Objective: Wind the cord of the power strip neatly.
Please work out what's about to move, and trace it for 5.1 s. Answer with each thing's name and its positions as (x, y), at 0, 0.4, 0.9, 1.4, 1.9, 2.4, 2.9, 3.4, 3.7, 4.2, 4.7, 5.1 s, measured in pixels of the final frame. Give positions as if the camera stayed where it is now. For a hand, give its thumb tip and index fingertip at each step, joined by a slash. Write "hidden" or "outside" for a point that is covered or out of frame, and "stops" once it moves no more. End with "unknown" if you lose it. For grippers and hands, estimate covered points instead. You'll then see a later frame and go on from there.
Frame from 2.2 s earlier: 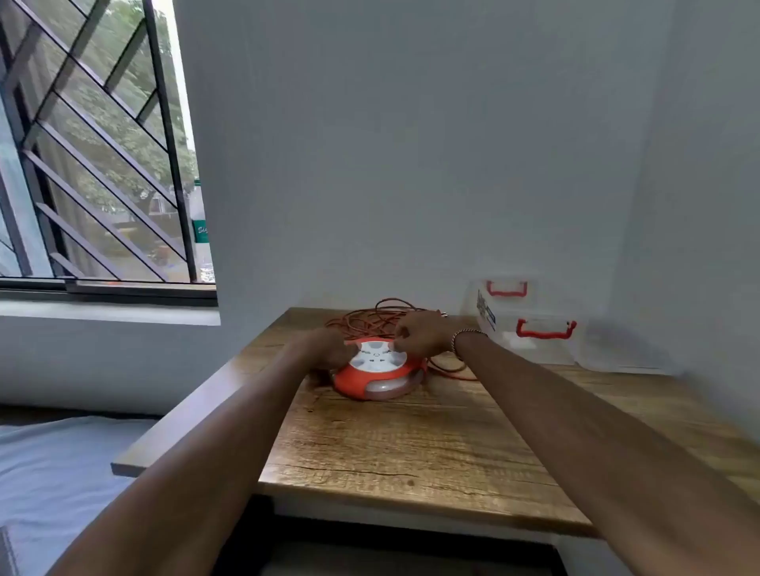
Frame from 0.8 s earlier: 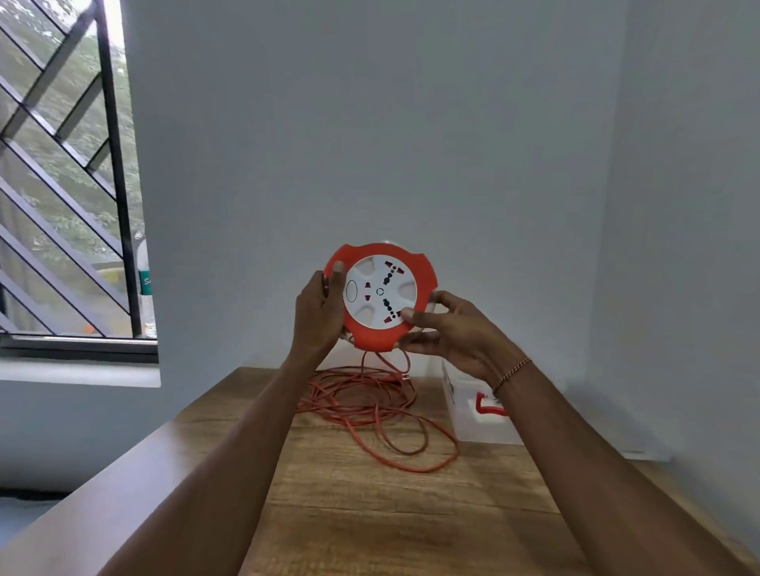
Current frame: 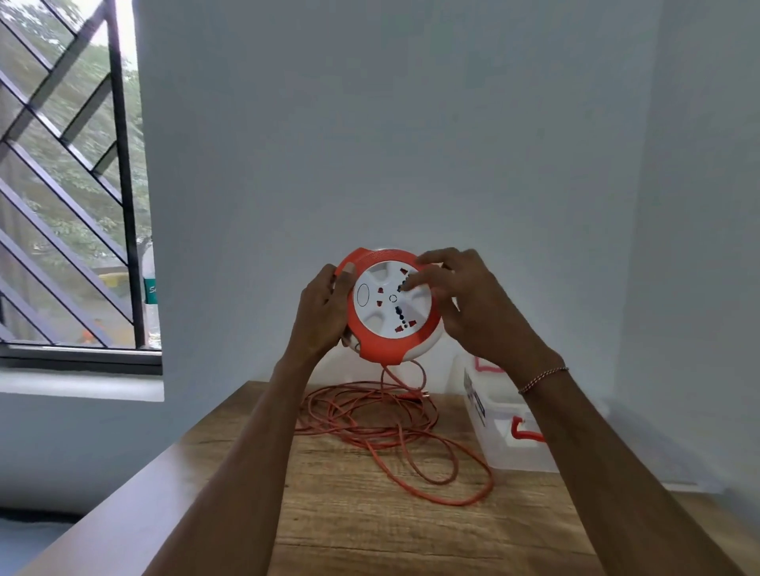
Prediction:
orange and white power strip reel with cord: (391, 303) (403, 303) (411, 302) stops
left hand: (349, 266)/(353, 286) (363, 265)/(367, 282) (369, 264)/(371, 283) stops
right hand: (428, 299)/(408, 281) (419, 341)/(388, 308) (393, 315)/(411, 269) (425, 336)/(395, 306) (397, 317)/(411, 273) (423, 336)/(394, 304) (395, 306)/(416, 266) (424, 344)/(391, 305) (413, 325)/(401, 280) (426, 308)/(408, 286) (416, 328)/(401, 281) (416, 294)/(421, 273)

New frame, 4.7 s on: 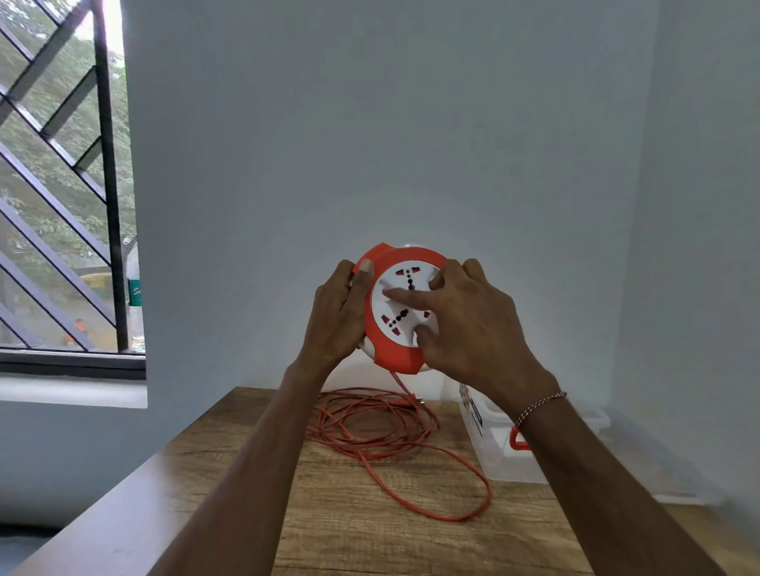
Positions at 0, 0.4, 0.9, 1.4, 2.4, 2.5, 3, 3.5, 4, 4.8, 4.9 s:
right hand: (413, 334)/(398, 285) (414, 298)/(419, 277) (418, 343)/(394, 298) (399, 303)/(413, 269) (394, 307)/(417, 269) (399, 306)/(414, 272) (421, 344)/(396, 304) (406, 298)/(423, 271) (423, 348)/(394, 310) (433, 321)/(409, 303) (431, 343)/(399, 312)

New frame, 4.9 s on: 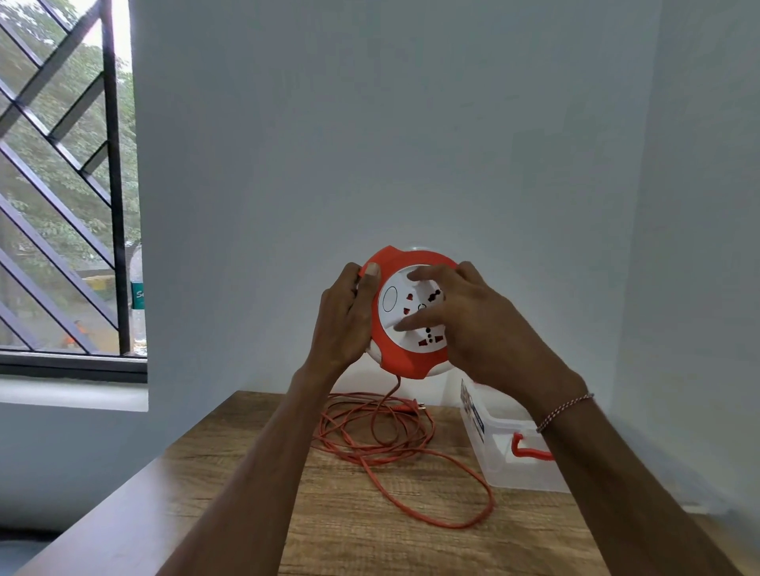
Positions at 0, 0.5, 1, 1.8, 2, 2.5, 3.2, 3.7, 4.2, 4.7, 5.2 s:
right hand: (433, 349)/(402, 318) (402, 329)/(416, 278) (430, 348)/(403, 316) (424, 304)/(429, 282) (433, 341)/(408, 307) (415, 333)/(413, 282) (429, 357)/(397, 314) (405, 326)/(417, 271) (429, 338)/(409, 307) (416, 338)/(411, 286) (432, 325)/(424, 302)

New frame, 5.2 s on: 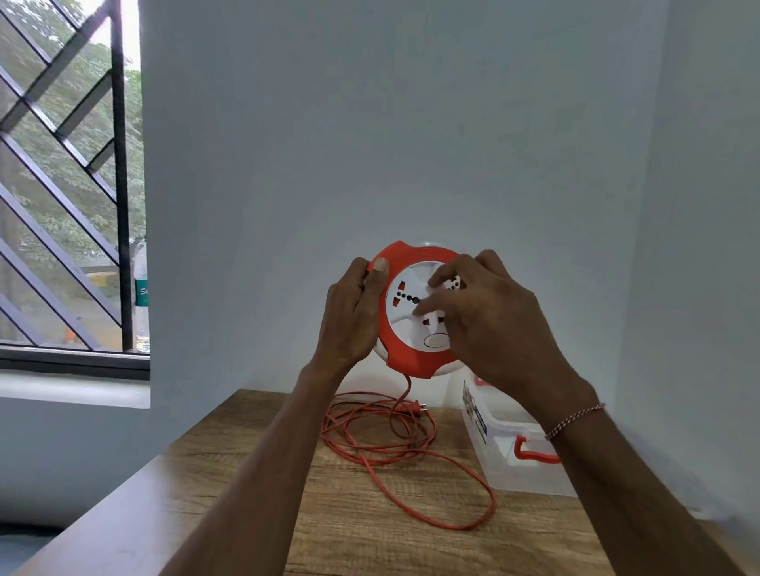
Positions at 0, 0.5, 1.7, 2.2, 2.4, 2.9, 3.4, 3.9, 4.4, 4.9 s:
right hand: (437, 326)/(429, 304) (433, 351)/(415, 302) (426, 342)/(418, 291) (440, 331)/(425, 304) (436, 358)/(409, 317) (404, 323)/(426, 274) (432, 348)/(410, 320) (422, 335)/(420, 286) (430, 319)/(426, 293) (432, 359)/(410, 314)

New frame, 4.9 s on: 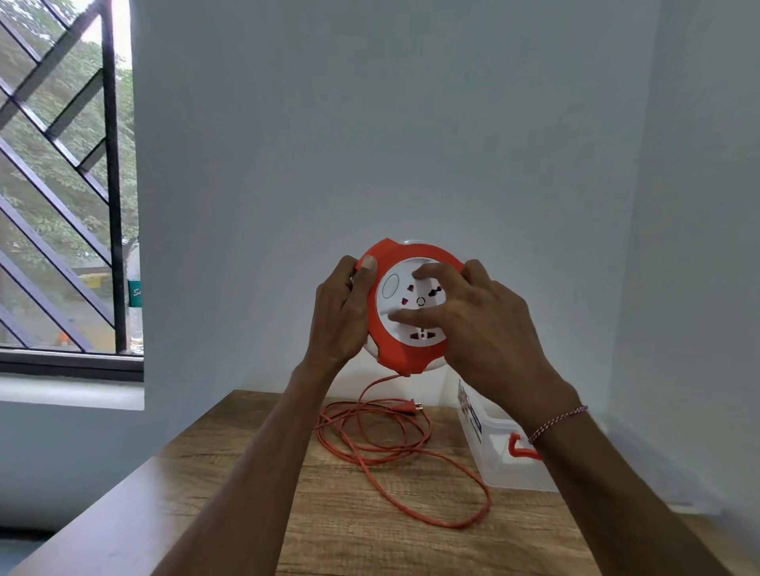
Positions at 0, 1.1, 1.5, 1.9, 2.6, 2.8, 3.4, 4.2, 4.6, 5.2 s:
right hand: (426, 358)/(404, 314) (423, 365)/(404, 320) (396, 323)/(421, 271) (431, 344)/(408, 318) (411, 305)/(425, 271) (426, 315)/(423, 289) (423, 354)/(401, 299) (432, 332)/(412, 303) (422, 353)/(406, 299) (430, 325)/(419, 299)

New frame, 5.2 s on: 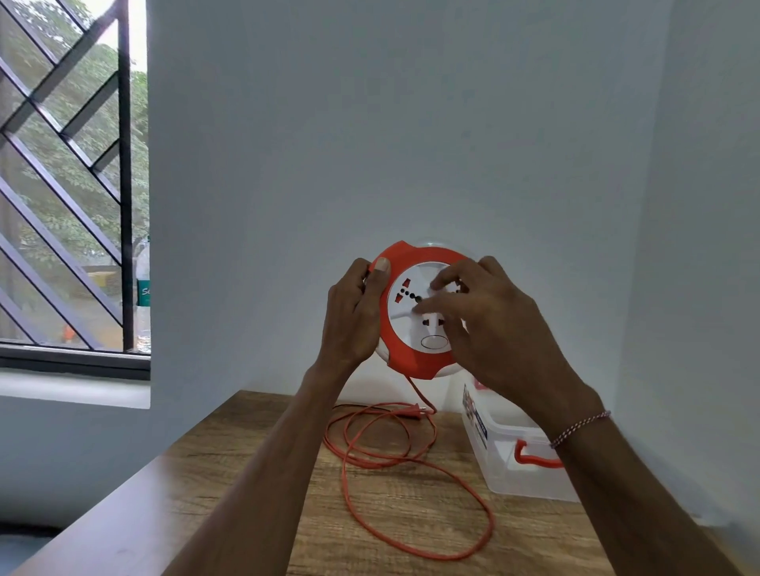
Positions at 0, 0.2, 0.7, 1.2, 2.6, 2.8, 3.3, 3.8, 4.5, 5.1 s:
right hand: (439, 329)/(428, 303) (430, 362)/(408, 316) (420, 333)/(425, 283) (420, 330)/(429, 283) (409, 321)/(437, 277) (415, 316)/(435, 283) (428, 359)/(410, 313) (409, 316)/(437, 277) (429, 369)/(407, 316) (411, 316)/(440, 279)

